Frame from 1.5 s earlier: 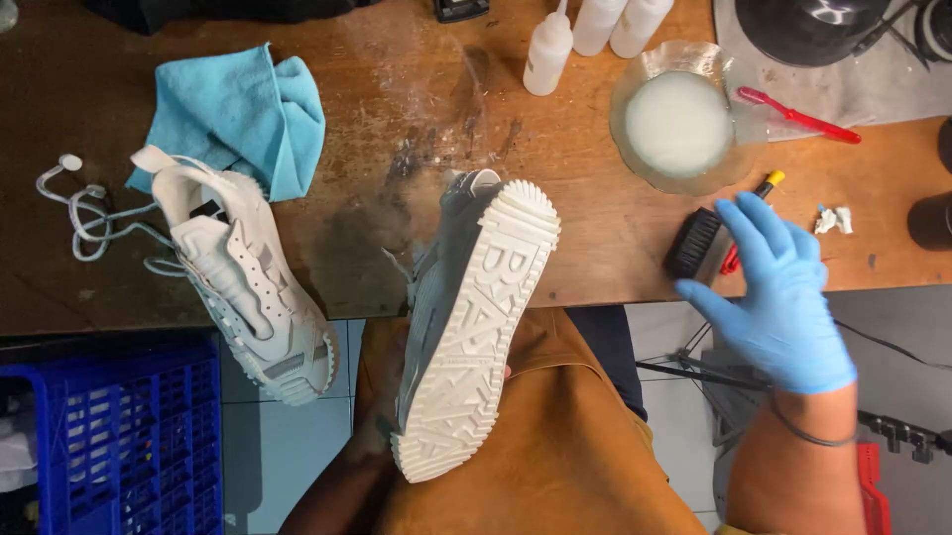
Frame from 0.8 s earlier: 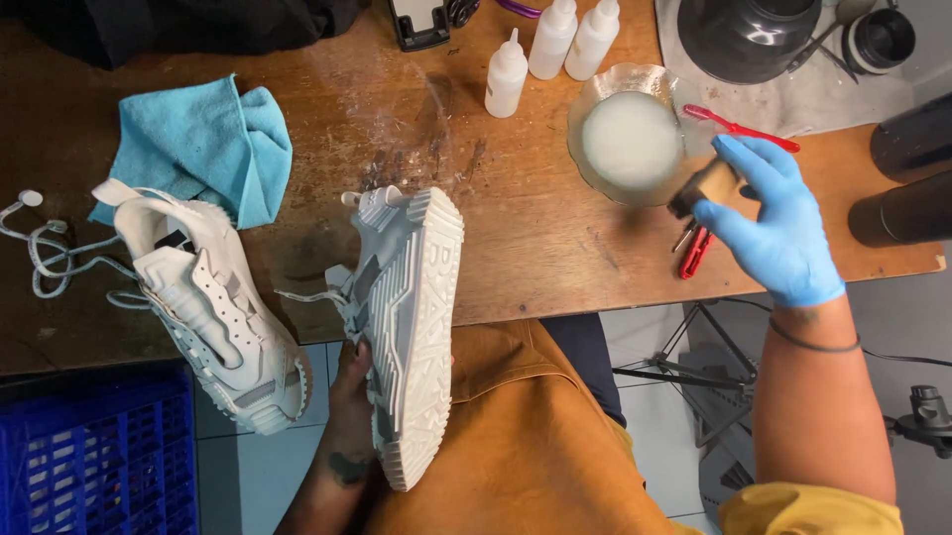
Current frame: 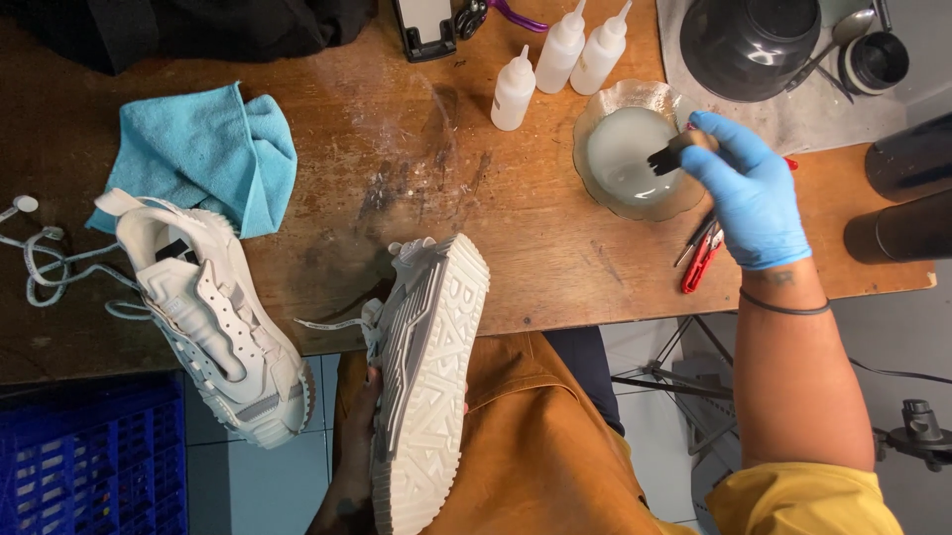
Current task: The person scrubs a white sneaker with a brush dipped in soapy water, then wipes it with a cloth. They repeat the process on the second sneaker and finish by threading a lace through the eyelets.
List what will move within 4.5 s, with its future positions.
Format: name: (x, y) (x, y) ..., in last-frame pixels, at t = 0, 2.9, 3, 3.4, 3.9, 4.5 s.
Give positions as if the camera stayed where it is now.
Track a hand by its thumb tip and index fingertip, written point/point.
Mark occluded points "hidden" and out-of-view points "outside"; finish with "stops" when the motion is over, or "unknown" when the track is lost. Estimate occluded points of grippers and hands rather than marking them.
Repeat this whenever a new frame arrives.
white sneaker: (424, 379) hidden hidden (395, 379) (442, 279) (442, 279)
wooden brush with black bristles: (680, 152) (687, 227) (707, 219) (739, 188) (748, 324) (739, 404)
right hand: (686, 156)/(690, 122) (714, 244)/(688, 196) (743, 223)/(706, 183) (803, 193)/(730, 168) (809, 340)/(731, 280) (797, 415)/(717, 365)

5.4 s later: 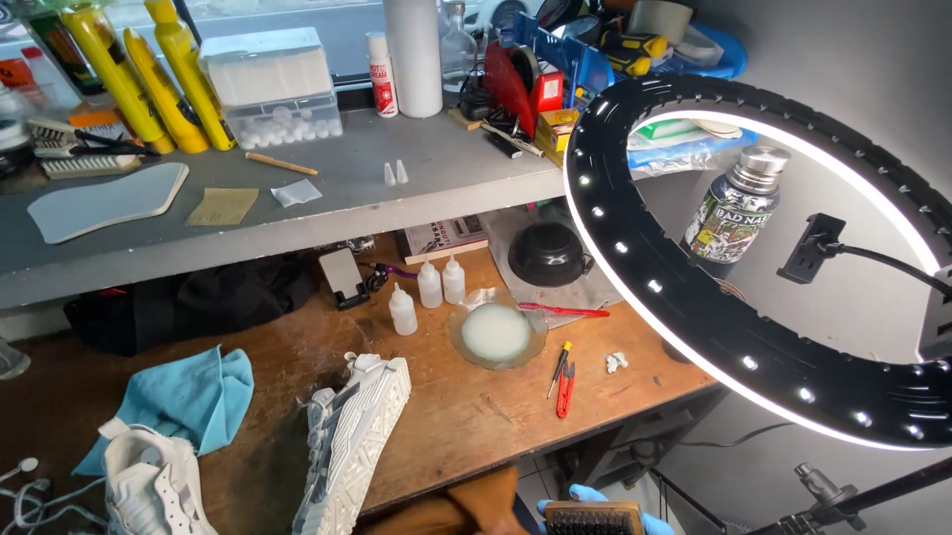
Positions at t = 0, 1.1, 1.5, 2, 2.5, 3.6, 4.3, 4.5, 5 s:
white sneaker: (354, 438) (345, 477) (345, 491) (343, 485) (326, 483) (324, 534) outside outside outside
wooden brush with black bristles: (592, 520) (422, 438) (317, 510) (365, 396) (334, 471) (439, 520) (315, 461) (291, 448) (283, 438)
left hand: (488, 462)/(487, 457) outside/(270, 513) outside outside/(265, 513) outside/(237, 510) (213, 451)/(255, 458) (257, 420)/(335, 399) (259, 421)/(328, 393) (245, 429)/(302, 397)
right hand: (574, 473)/(558, 491) (452, 441)/(415, 417) (334, 504)/(317, 463) (357, 446)/(352, 414) (353, 517)/(331, 451) (466, 477)/(427, 496) (324, 521)/(299, 442) (297, 509)/(282, 419) (280, 492)/(268, 418)

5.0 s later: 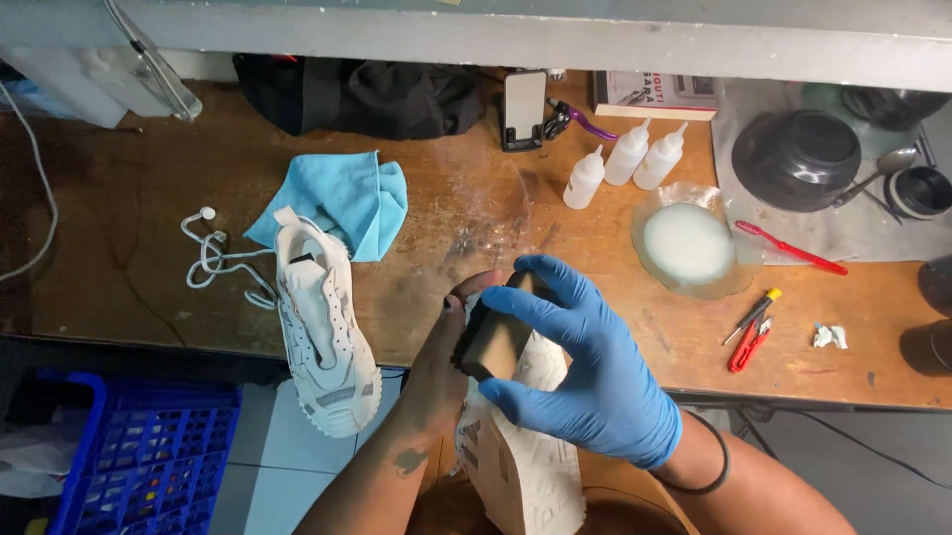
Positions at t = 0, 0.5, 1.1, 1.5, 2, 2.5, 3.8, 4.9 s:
white sneaker: (516, 424) (507, 417) (506, 409) (501, 396) (493, 393) (459, 375) (482, 384) (513, 411)
wooden brush with black bristles: (498, 330) (503, 370) (527, 372) (541, 376) (562, 377) (574, 400) (589, 438) (568, 341)
left hand: (449, 294)/(502, 272) (447, 309)/(480, 287) (471, 329)/(471, 285) (456, 332)/(457, 287) (442, 330)/(438, 285) (388, 325)/(391, 283) (422, 314)/(437, 275) (499, 301)/(528, 276)
right hand: (485, 386)/(486, 302) (493, 427)/(502, 345) (517, 423)/(524, 346) (530, 416)/(535, 352) (550, 408)/(558, 354) (559, 442)/(571, 376) (576, 488)/(581, 413) (554, 369)/(551, 322)

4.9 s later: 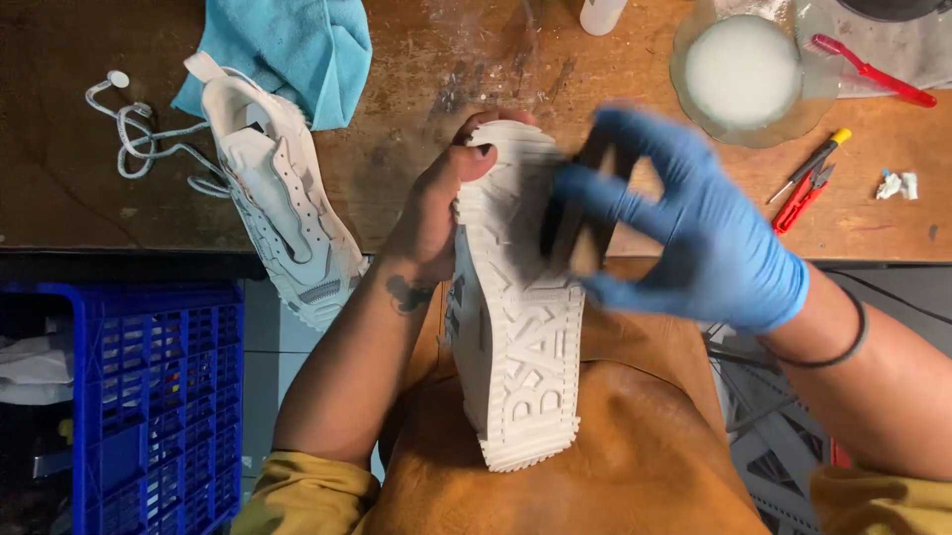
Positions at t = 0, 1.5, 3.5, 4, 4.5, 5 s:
white sneaker: (515, 297) (523, 295) (487, 310) (509, 302) (478, 315) (444, 318)
wooden brush with black bristles: (585, 208) (590, 271) (578, 376) (589, 370) (586, 253) (513, 213)
left hand: (491, 161)/(528, 124) (503, 230)/(507, 59) (481, 350)/(492, 305) (455, 320)/(495, 302) (396, 415)/(440, 331) (407, 465)/(419, 411)
right hand: (566, 244)/(562, 182) (567, 353)/(572, 272) (599, 401)/(552, 288) (587, 392)/(550, 271) (586, 319)/(574, 220) (512, 275)/(490, 192)

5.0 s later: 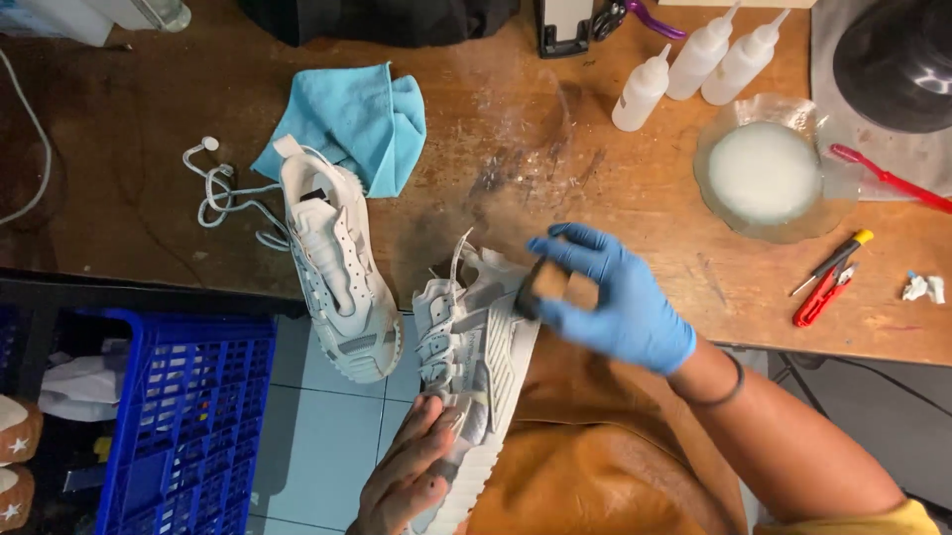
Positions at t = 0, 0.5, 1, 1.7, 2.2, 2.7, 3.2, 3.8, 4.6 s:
white sneaker: (473, 379) (462, 373) (463, 396) (455, 381) (467, 376) (473, 382) (458, 369) (446, 362) (526, 322)
wooden brush with black bristles: (544, 287) (504, 375) (532, 302) (498, 371) (567, 296) (505, 435) (550, 291) (530, 305) (671, 222)
left hand: (428, 521)/(444, 468) (429, 498)/(421, 435) outside/(431, 483) outside/(415, 469) (422, 517)/(431, 477) (419, 480)/(412, 434) (389, 497)/(401, 449) (394, 495)/(390, 443) (468, 383)/(436, 338)
right hand: (539, 344)/(524, 266) (515, 417)/(490, 321) (523, 332)/(524, 260) (510, 407)/(501, 306) (552, 369)/(550, 291) (521, 444)/(504, 377) (549, 327)/(554, 257) (528, 336)/(527, 258) (756, 234)/(651, 171)

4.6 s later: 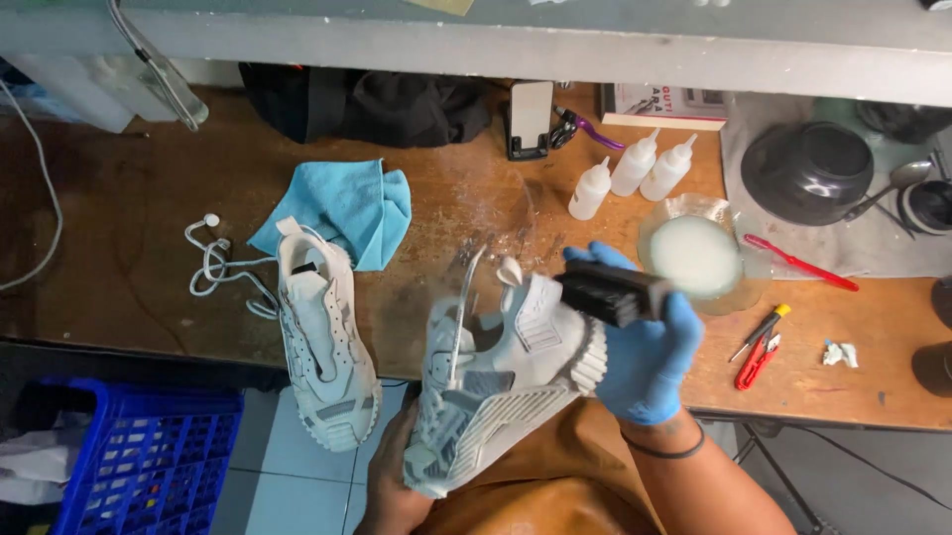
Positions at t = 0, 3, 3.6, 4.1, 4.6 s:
wooden brush with black bristles: (611, 291) (479, 437) (496, 389) (539, 319) (531, 336)
right hand: (673, 301)/(594, 252) (486, 457)/(483, 371) (505, 406)/(502, 338) (534, 356)/(538, 301) (533, 383)/(524, 322)

